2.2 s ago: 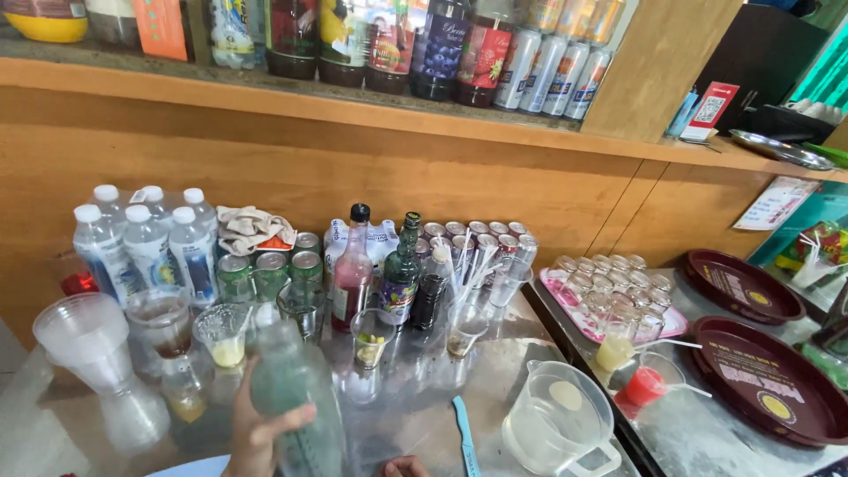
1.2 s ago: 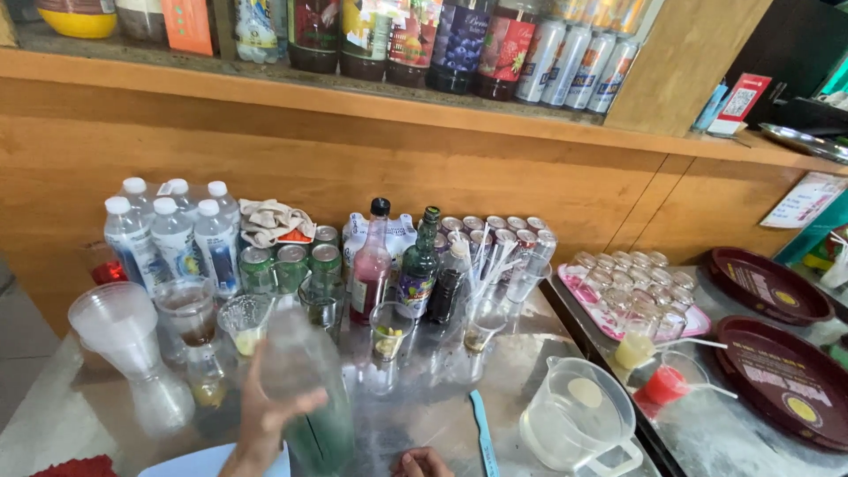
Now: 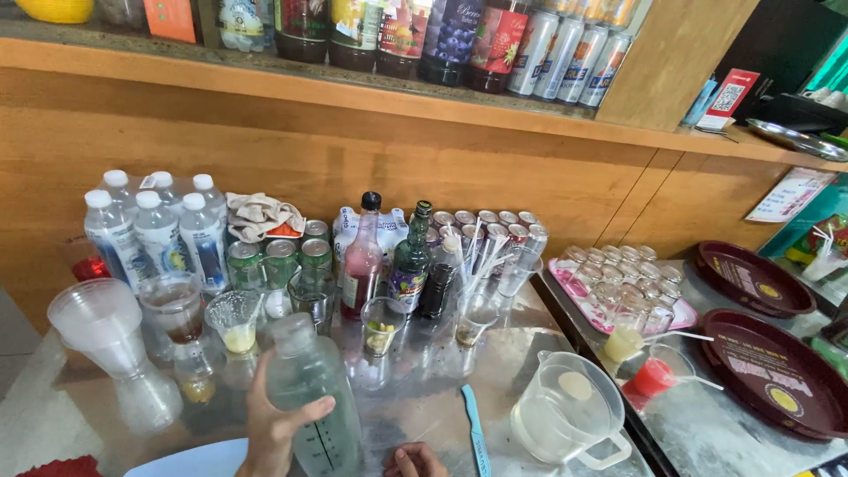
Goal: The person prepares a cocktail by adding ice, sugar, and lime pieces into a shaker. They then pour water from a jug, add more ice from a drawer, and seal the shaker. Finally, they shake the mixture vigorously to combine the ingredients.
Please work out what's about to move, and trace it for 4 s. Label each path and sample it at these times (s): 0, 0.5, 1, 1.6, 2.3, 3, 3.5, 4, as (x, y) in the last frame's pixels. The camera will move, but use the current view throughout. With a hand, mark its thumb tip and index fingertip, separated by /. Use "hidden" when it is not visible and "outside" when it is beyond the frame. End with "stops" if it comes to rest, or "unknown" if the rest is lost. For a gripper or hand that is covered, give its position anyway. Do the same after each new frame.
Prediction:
clear plastic cocktail shaker: (313, 397) (294, 385) (274, 360) (285, 371) (284, 361) (290, 396) (281, 393) (262, 367)
left hand: (325, 390)/(280, 338) (293, 367)/(269, 335) (271, 344)/(231, 320) (277, 366)/(265, 345) (281, 349)/(254, 322) (293, 393)/(264, 346) (279, 383)/(253, 344) (246, 355)/(236, 329)

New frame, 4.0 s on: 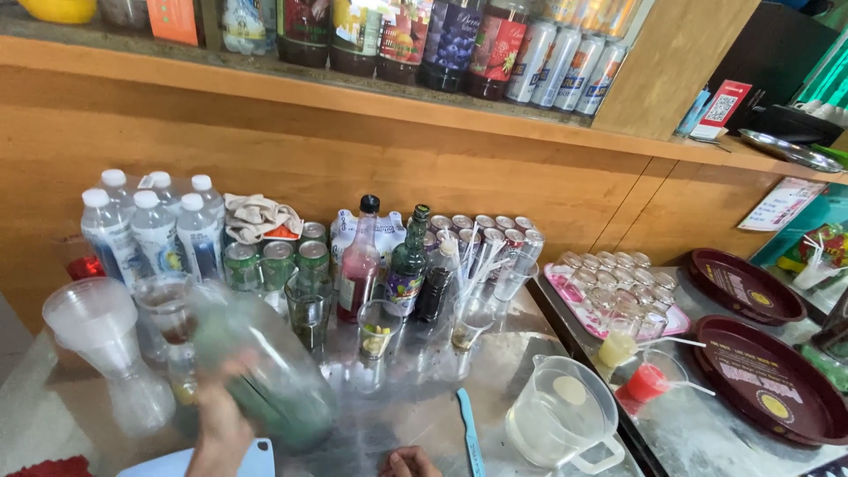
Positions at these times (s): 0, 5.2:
left hand: (249, 354)/(238, 329) (268, 349)/(233, 308)

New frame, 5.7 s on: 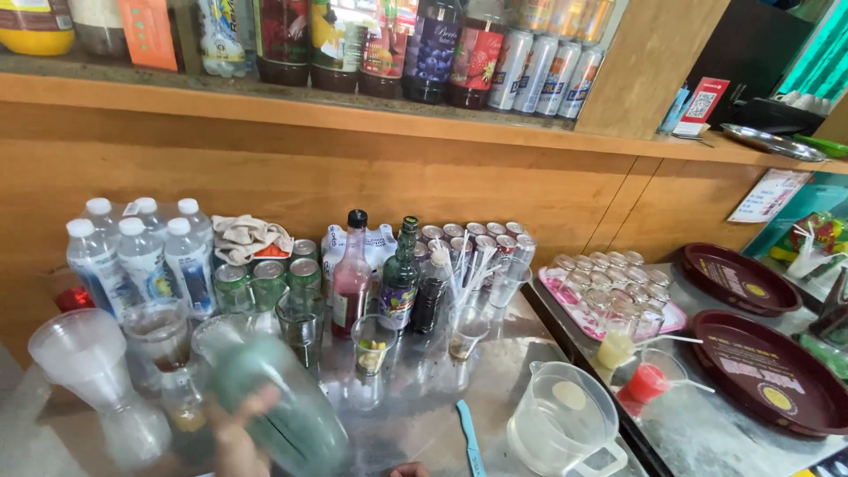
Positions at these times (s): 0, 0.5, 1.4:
clear plastic cocktail shaker: (281, 407) (300, 421) (294, 421)
left hand: (264, 387)/(246, 363) (309, 418)/(272, 371) (303, 422)/(256, 375)

